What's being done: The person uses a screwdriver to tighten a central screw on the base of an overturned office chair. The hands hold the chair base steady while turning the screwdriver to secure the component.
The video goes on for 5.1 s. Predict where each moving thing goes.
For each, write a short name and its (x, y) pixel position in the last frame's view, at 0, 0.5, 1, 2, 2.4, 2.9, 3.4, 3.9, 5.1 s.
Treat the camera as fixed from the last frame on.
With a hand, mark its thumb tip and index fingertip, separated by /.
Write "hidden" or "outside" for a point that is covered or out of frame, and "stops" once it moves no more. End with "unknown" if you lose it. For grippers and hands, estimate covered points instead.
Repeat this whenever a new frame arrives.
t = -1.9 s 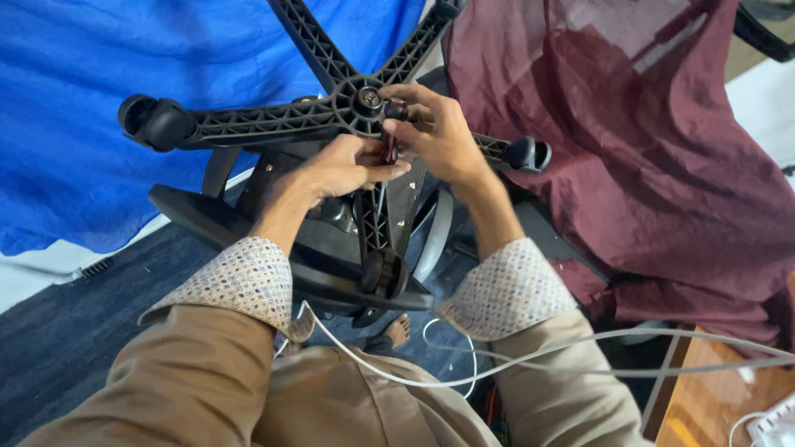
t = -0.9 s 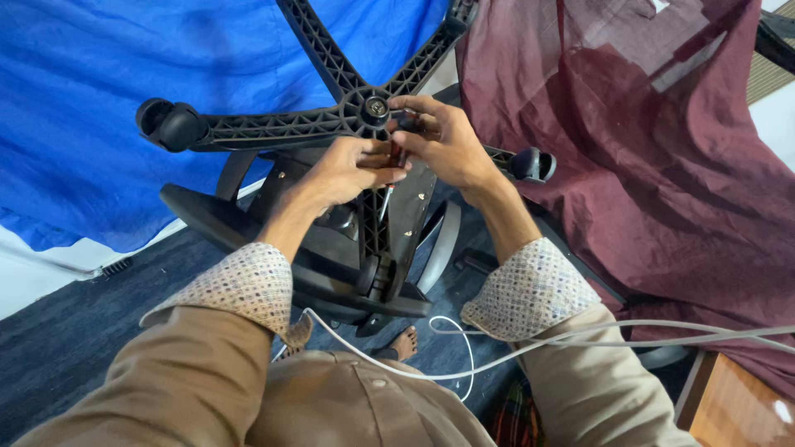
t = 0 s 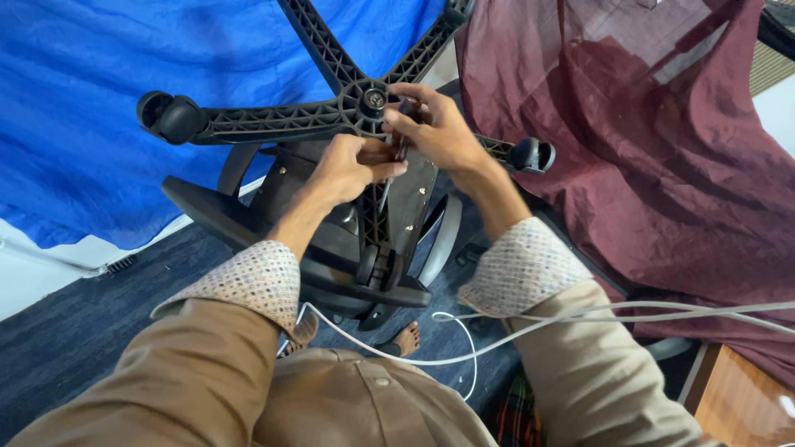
right hand: (386, 115)/(387, 91) (385, 108)/(385, 92) (382, 112)/(387, 87) (378, 111)/(386, 93) (381, 127)/(414, 111) (384, 129)/(416, 113) (383, 127)/(410, 117) (388, 127)/(416, 97) (387, 113)/(391, 87)

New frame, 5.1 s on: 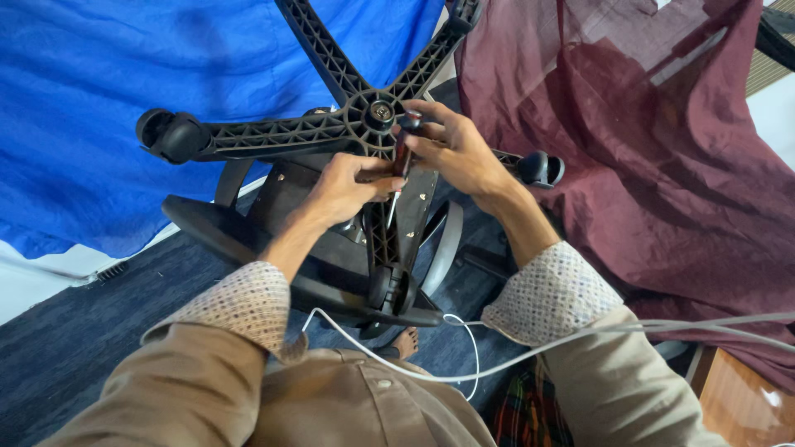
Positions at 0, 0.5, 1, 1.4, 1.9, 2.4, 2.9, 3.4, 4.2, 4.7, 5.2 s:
red and black screwdriver: (402, 154) (399, 153) (410, 154) (412, 151) (413, 154) (411, 158) (418, 165) (424, 173) (431, 139) (395, 163) (393, 159)
left hand: (404, 183)/(406, 174) (401, 185)/(402, 174) (412, 188)/(412, 176) (409, 188)/(399, 166) (415, 190)/(404, 172) (414, 184)/(405, 164) (414, 194)/(412, 169) (376, 233)/(375, 226) (370, 221)/(368, 210) (385, 210)/(384, 197) (404, 171)/(393, 153)
right hand: (403, 137)/(405, 108) (402, 138)/(398, 108) (412, 141)/(412, 108) (409, 124)/(417, 108) (404, 125)/(416, 109) (400, 137)/(419, 115) (401, 149)/(420, 135) (414, 144)/(432, 146) (428, 121)/(445, 86) (384, 134)/(379, 106) (378, 141)/(412, 116)

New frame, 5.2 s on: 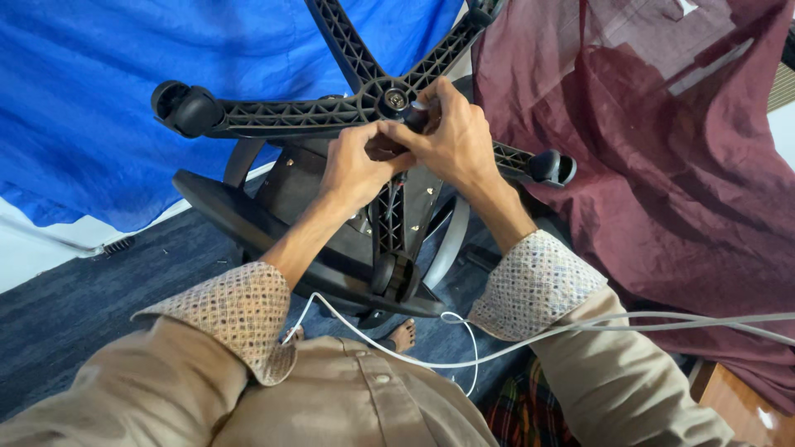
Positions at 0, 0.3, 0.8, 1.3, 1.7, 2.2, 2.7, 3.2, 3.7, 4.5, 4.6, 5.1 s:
left hand: (415, 158)/(405, 140) (419, 160)/(420, 150) (419, 176)/(408, 155) (393, 176)/(401, 149) (328, 171)/(333, 166) (343, 136)/(325, 138) (404, 165)/(401, 147) (414, 166)/(405, 146) (411, 169)/(400, 150) (407, 169)/(407, 152) (413, 176)/(403, 155) (409, 178)/(397, 151)
right hand: (391, 126)/(427, 104) (403, 134)/(402, 98) (400, 134)/(401, 102) (406, 134)/(401, 99) (406, 135)/(395, 91) (407, 125)/(401, 91) (388, 128)/(415, 92) (395, 124)/(431, 103) (399, 124)/(432, 104) (407, 124)/(402, 90) (399, 125)/(411, 95) (400, 130)/(408, 95)

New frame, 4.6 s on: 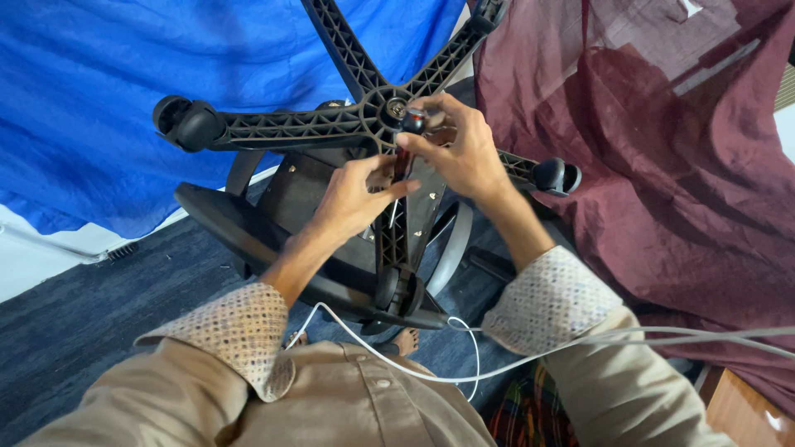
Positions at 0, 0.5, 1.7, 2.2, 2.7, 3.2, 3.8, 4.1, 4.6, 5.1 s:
left hand: (415, 188)/(404, 167) (411, 190)/(399, 162) (414, 186)/(398, 167) (413, 192)/(396, 172) (412, 193)/(391, 172) (411, 190)/(392, 172) (407, 187)/(400, 179) (398, 181)/(404, 175) (397, 177)/(402, 176) (405, 178)/(409, 175)
right hand: (400, 139)/(413, 108) (402, 144)/(409, 108) (400, 141)/(429, 113) (399, 141)/(426, 118) (397, 144)/(422, 115) (396, 138)/(423, 115) (389, 144)/(424, 122) (395, 138)/(396, 103) stops

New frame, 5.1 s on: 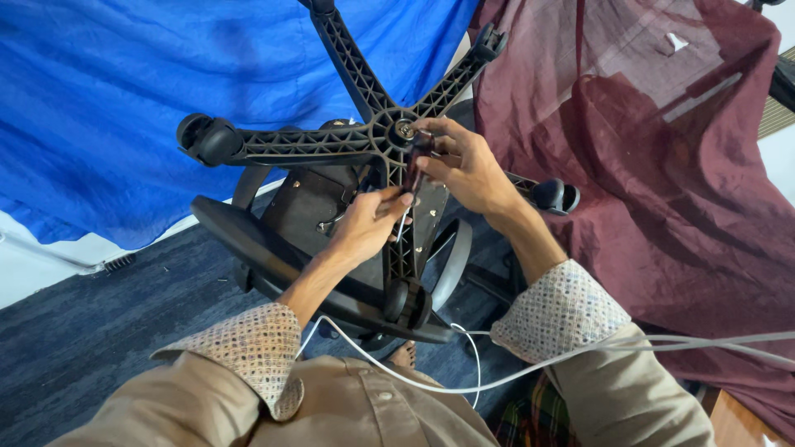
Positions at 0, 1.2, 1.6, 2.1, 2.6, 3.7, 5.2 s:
left hand: (417, 196)/(419, 194) (422, 207)/(403, 191) (418, 201)/(407, 187) (417, 201)/(408, 189) (416, 201)/(407, 189) (426, 208)/(409, 191) (417, 200)/(420, 198)
right hand: (417, 161)/(414, 128) (411, 165)/(440, 140) (410, 157)/(414, 126) (411, 157)/(416, 131) (412, 155)/(413, 128) (407, 166)/(436, 138) (415, 157)/(418, 137)

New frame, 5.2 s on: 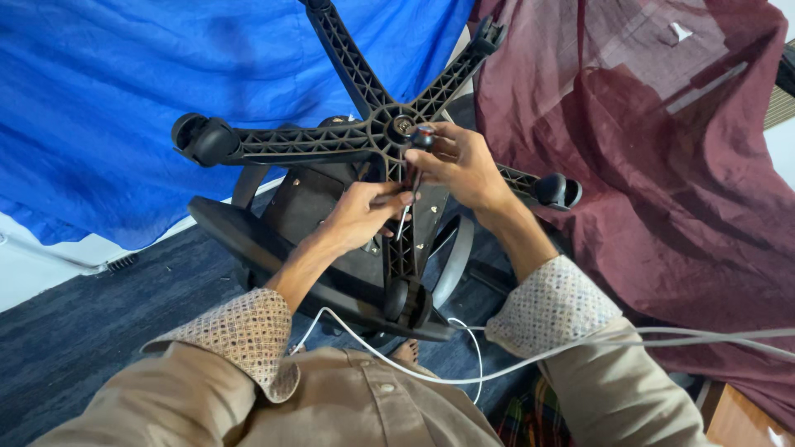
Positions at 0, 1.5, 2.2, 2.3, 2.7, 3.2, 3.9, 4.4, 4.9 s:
red and black screwdriver: (412, 173) (424, 190) (448, 192) (441, 202) (421, 198) (411, 179) (406, 184) (410, 178) (413, 182)
left hand: (413, 197)/(417, 195) (399, 255)/(392, 235) (389, 254)/(390, 242) (392, 245)/(388, 229) (406, 238)/(404, 226) (421, 209)/(406, 193) (409, 210)/(403, 190) (417, 208)/(406, 193) (430, 210)/(408, 198)
right hand: (411, 153)/(414, 133) (415, 171)/(441, 150) (443, 180)/(456, 151) (438, 185)/(450, 159) (426, 178)/(423, 137) (397, 176)/(429, 144) (398, 165)/(404, 141) (392, 164)/(419, 135) (400, 169)/(440, 144)

